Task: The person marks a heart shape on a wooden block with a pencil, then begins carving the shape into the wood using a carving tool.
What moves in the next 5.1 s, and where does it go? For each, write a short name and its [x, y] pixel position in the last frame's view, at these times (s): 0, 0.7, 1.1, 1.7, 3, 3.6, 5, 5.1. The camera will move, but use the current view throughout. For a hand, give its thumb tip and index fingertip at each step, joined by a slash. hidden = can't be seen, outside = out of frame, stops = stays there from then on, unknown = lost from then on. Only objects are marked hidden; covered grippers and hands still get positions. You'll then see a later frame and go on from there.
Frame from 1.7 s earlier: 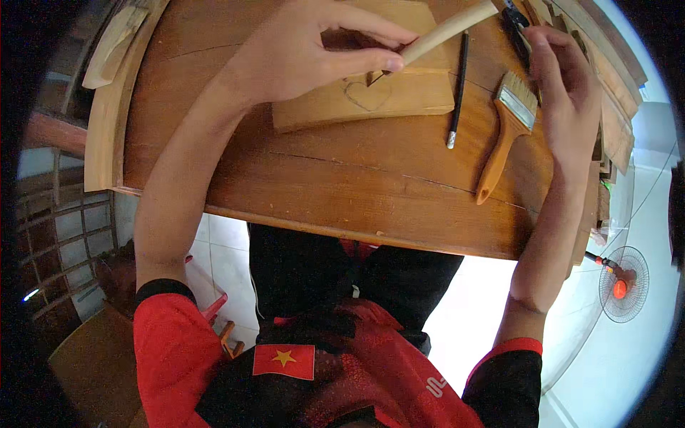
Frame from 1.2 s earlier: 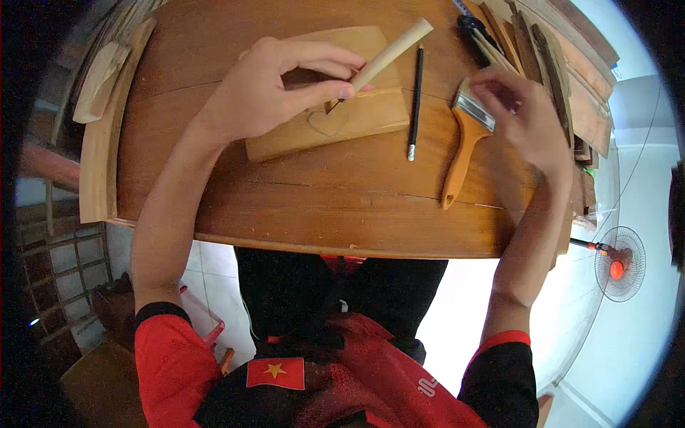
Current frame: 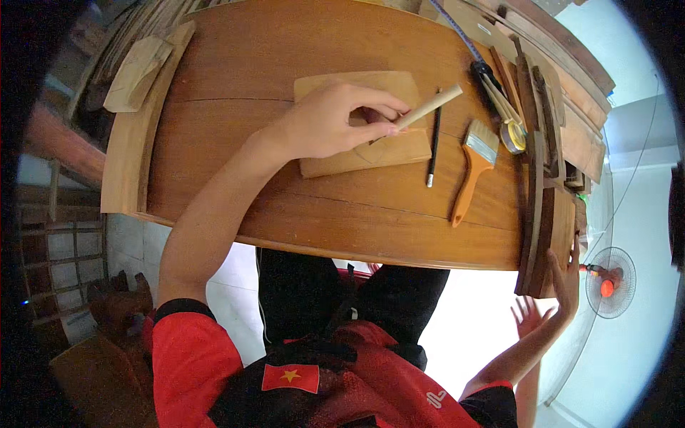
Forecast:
reddish-brown wooden block: [554, 238] [586, 215] [406, 91] [386, 70] [419, 49] [422, 52] [421, 27] [422, 28]
wood-handled carving tool: [422, 110] [410, 65] [319, 17] [265, 4] [276, 16] stops
left hand: [392, 129]/[407, 109] [380, 92]/[391, 81] [352, 46]/[356, 47] [315, 29]/[306, 25] [338, 41]/[298, 36] [340, 45]/[298, 40] [337, 59]/[297, 44] [339, 60]/[298, 44]
right hand: [548, 254]/[575, 235] [566, 235]/[606, 216] [454, 160]/[463, 76] [520, 75]/[507, 53] [466, 89]/[452, 70] [458, 92]/[447, 73] [448, 96]/[447, 72] [447, 95]/[446, 72]

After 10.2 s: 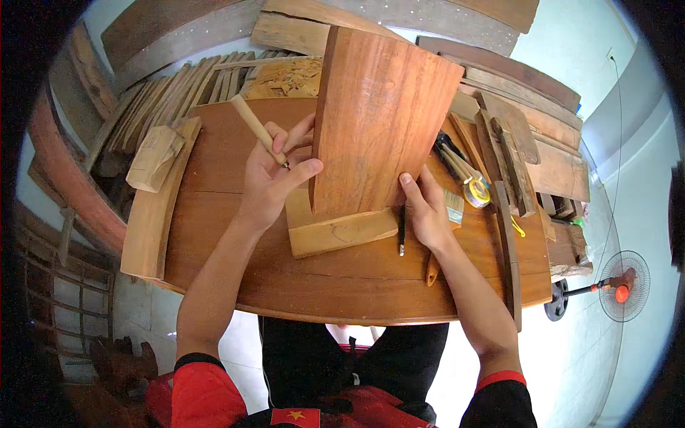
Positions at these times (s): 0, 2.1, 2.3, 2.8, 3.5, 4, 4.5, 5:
reddish-brown wooden block: [381, 121] [233, 167] [238, 169] stops
wood-handled carving tool: [261, 131] [168, 184] [176, 178] [184, 161] [225, 125] [344, 157] [333, 170] [335, 171]
left hand: [317, 162]/[279, 147] [197, 177]/[201, 181] [206, 174]/[208, 179] [212, 170]/[207, 178] [232, 142]/[238, 165] [354, 171]/[348, 181] [355, 197]/[353, 188] [355, 190]/[352, 184]
right hand: [403, 173]/[397, 157] [380, 185]/[385, 174] [382, 188]/[387, 177] [383, 189]/[387, 176] [401, 173]/[406, 163] [416, 178]/[424, 183] [449, 200]/[458, 203] [443, 248]/[457, 236]

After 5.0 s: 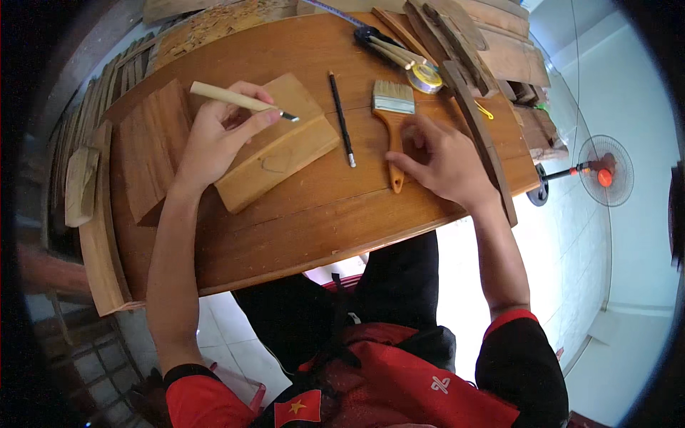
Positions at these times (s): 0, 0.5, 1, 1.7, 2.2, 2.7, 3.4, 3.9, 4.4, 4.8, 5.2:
wood-handled carving tool: [242, 101] [232, 95] [206, 83] [207, 91] [199, 73] [211, 87] [223, 75] hidden hidden hidden hidden
wood-handled carving tool: hidden hidden [388, 48] [397, 24] [356, 58] [368, 52] [388, 32] [399, 30] [355, 97] stops
wood-handled carving tool: hidden hidden hidden hidden hidden hidden hidden hidden [391, 48] [391, 51] [380, 17]
left hand: [271, 112]/[268, 108] [264, 101]/[263, 102] [232, 83]/[225, 92] [223, 81]/[230, 72] [219, 76]/[218, 82] [225, 94]/[213, 84] [224, 102]/[215, 77] [236, 108]/[233, 109] [234, 110]/[231, 111] [232, 109]/[228, 112] [230, 94]/[229, 84]
right hand: [399, 148]/[411, 131] [418, 33]/[425, 30] [400, 63]/[411, 55] [434, 12]/[433, 1] [366, 49]/[366, 33] [365, 60]/[363, 56] [396, 28]/[379, 33] [399, 32]/[386, 39] [371, 65]/[385, 71] [410, 65]/[416, 57] [419, 28]/[414, 27]

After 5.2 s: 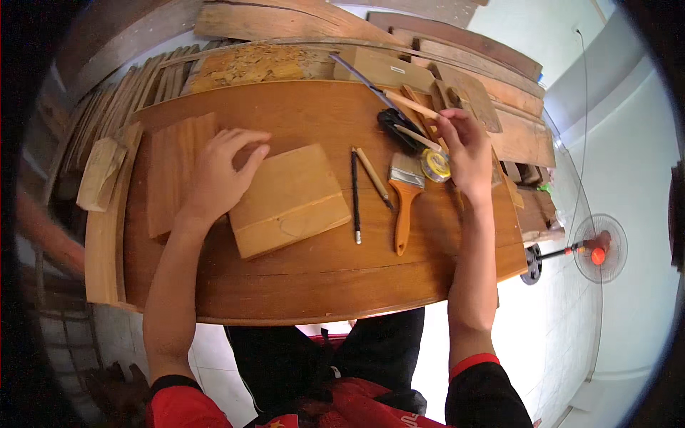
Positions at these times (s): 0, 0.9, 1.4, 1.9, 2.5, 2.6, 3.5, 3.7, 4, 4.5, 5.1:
wood-handled carving tool: [409, 104] [328, 148] [342, 183] [330, 187] [329, 176] [329, 176] [388, 146] [446, 115] [408, 121] [388, 155] [388, 155]
wood-handled carving tool: [418, 138] [418, 138] [418, 138] [418, 138] [418, 138] [418, 138] [418, 138] [418, 138] [418, 138] [410, 141] [320, 148]
left hand: [264, 149]/[265, 139] [276, 161]/[277, 146] [285, 191]/[284, 165] [317, 201]/[322, 182] [313, 200]/[313, 182] [317, 200]/[316, 181] [301, 195]/[303, 185] [299, 196]/[300, 188] [298, 197]/[299, 191] [296, 199]/[297, 193] [283, 164]/[297, 156]
right hand: [441, 121]/[437, 117] [392, 144]/[379, 137] [375, 143]/[365, 154] [358, 144]/[350, 149] [333, 167]/[332, 169] [335, 166]/[329, 160] [385, 146]/[398, 148] [432, 111]/[433, 114] [412, 130]/[415, 123] [427, 140]/[431, 133] [395, 146]/[392, 128]

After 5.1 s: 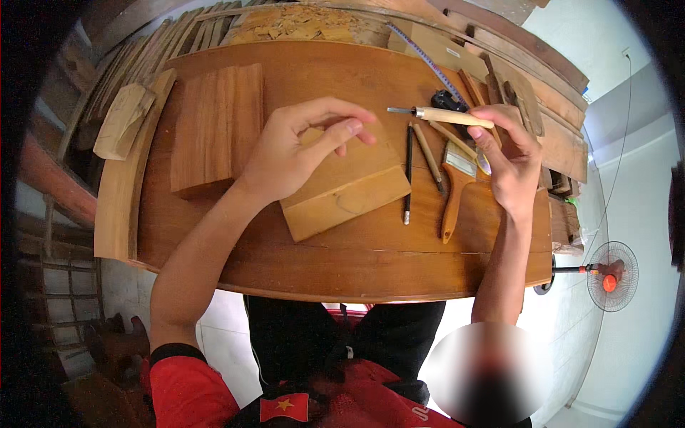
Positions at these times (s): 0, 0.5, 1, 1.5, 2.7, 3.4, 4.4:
wood-handled carving tool: [444, 116] [417, 160] [390, 144] [339, 191] [329, 183] stops
long dark wooden stick: [517, 213] [517, 213] [517, 213] [519, 211] [459, 178] [465, 178] [466, 193]
left hand: [354, 125]/[368, 119] [359, 171]/[365, 161] [350, 155]/[365, 129] [368, 153]/[378, 143] [380, 156]/[395, 128] [385, 158]/[396, 135] [383, 160]/[404, 142]
right hand: [467, 130]/[469, 112] [435, 144]/[435, 119] [506, 129]/[509, 133] [518, 219]/[530, 212] [479, 184]/[485, 139] [487, 182]/[491, 139] [485, 192]/[483, 157]

